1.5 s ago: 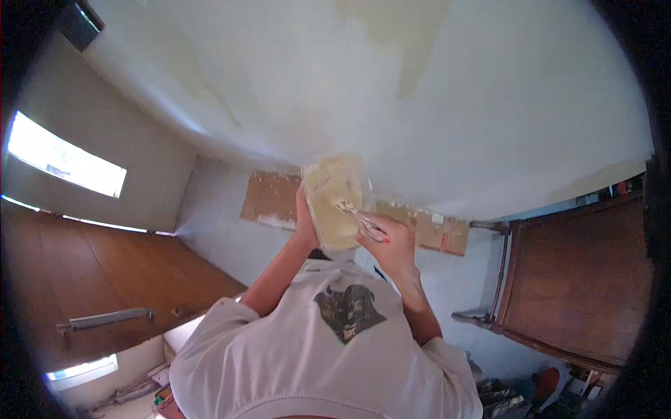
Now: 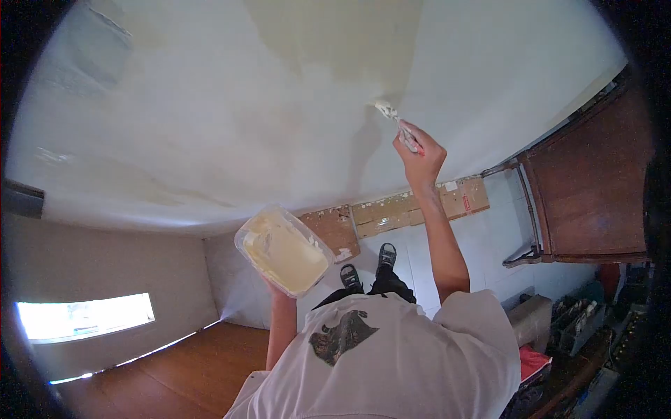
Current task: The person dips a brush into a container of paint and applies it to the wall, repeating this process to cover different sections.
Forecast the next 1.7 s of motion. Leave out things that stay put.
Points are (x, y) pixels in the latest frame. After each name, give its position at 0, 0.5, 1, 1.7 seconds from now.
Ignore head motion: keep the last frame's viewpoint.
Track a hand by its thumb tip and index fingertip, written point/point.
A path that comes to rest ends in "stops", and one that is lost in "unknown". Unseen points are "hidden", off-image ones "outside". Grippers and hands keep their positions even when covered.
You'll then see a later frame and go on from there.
clear plastic paint container: (284, 251) (289, 249) (289, 249) (299, 249)
paintbrush: (401, 127) (394, 144) (454, 64) (312, 271)
left hand: (256, 256)/(272, 234) (261, 251)/(277, 231) (261, 250)/(276, 227) (267, 244)/(284, 222)
right hand: (400, 137)/(405, 121) (395, 159)/(399, 146) (455, 95)/(469, 76) (322, 288)/(318, 267)

